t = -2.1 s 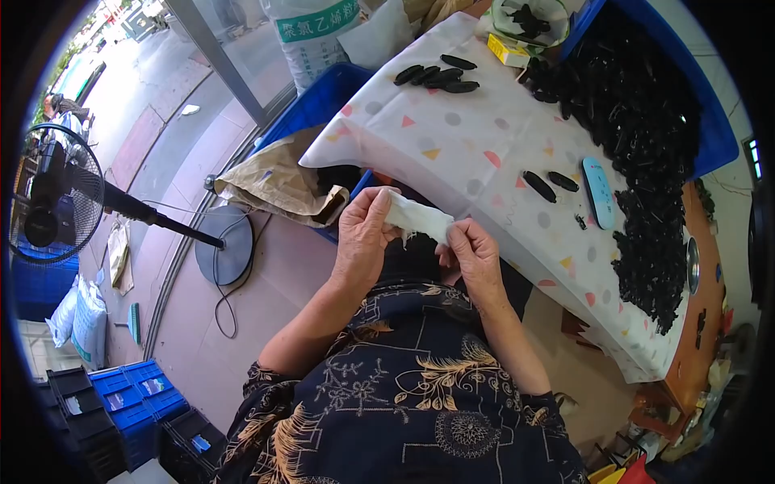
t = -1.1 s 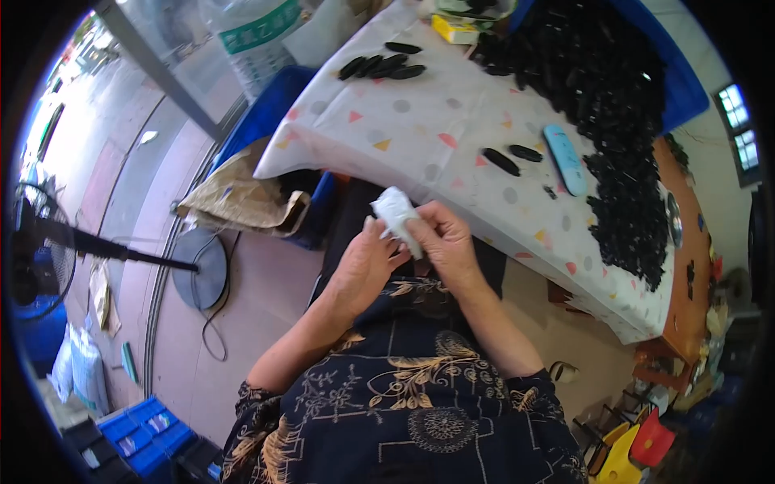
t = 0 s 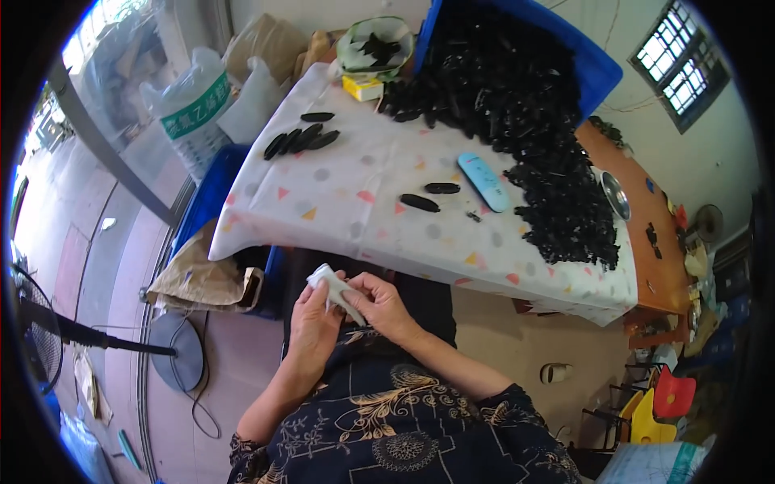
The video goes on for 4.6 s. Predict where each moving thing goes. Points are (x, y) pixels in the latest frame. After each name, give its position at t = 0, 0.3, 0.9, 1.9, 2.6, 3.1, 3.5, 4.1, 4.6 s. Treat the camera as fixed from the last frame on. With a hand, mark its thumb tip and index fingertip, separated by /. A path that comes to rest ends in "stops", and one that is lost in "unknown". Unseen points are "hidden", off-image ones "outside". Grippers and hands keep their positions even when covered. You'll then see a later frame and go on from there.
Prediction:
white tissue: (335, 290) (325, 286) (429, 190) (366, 162) (360, 180) (370, 175) (368, 179) (367, 185) (363, 195)
light blue glasses case: (483, 181) (483, 181) (468, 169) (386, 147) (390, 149) (389, 143) (377, 141) stops
left hand: (322, 282)/(331, 273) (312, 277)/(320, 269) (433, 196)/(437, 190) (377, 155)/(367, 159) (366, 167)/(367, 170) (376, 163)/(378, 164) (375, 168)/(376, 169) (372, 173)/(376, 173) (338, 178)/(365, 180)
right hand: (348, 292)/(346, 291) (454, 213)/(466, 192) (475, 185)/(487, 166) (403, 144)/(401, 141) (410, 137)/(409, 144) (413, 143)/(403, 130) (401, 158)/(393, 149) (399, 175)/(396, 167) (397, 166)/(393, 162)

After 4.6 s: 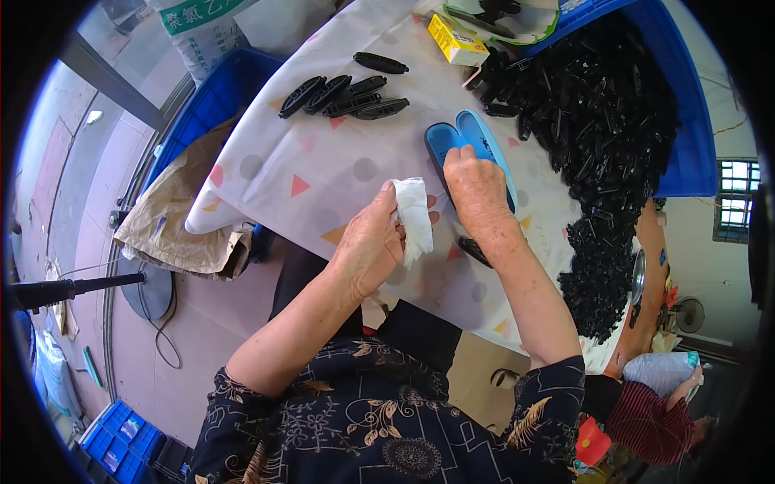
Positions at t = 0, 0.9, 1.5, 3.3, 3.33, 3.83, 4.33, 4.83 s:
white tissue: (414, 218) (414, 227) (412, 232) (407, 231) (406, 232) (423, 249) (423, 226) (431, 219)
left hand: (388, 182)/(422, 191) (411, 216)/(425, 202) (416, 214)/(427, 209) (405, 204)/(422, 199) (406, 204)/(423, 199) (417, 224)/(417, 226) (419, 228)/(427, 238) (433, 242)/(431, 239)
right hand: (464, 174)/(463, 168) (427, 204)/(427, 200) (426, 206)/(423, 199) (444, 234)/(420, 224) (443, 236)/(420, 227) (437, 239)/(434, 229) (434, 222)/(435, 214) (439, 229)/(445, 210)

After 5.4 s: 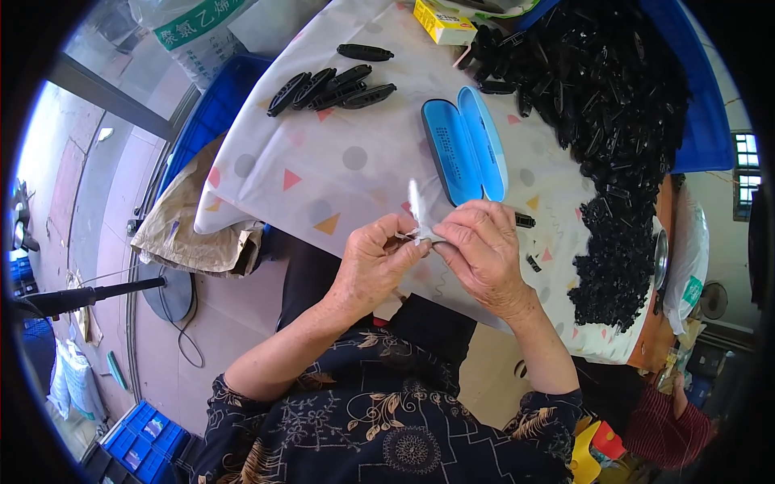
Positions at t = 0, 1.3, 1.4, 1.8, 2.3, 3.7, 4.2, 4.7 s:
white tissue: (421, 224) (426, 239) (427, 243) (422, 259) (414, 250) (445, 130) (436, 130) (438, 128)
left hand: (424, 246)/(420, 240) (429, 250)/(430, 248) (424, 253)/(429, 251) (426, 264)/(429, 260) (422, 255)/(424, 254) (436, 122)/(439, 114) (427, 116)/(432, 101) (426, 119)/(421, 102)
right hand: (442, 249)/(444, 228) (448, 246)/(454, 241) (450, 253)/(452, 248) (444, 278)/(444, 263) (441, 263)/(440, 253) (499, 184)/(512, 160) (488, 181)/(491, 160) (472, 184)/(482, 147)

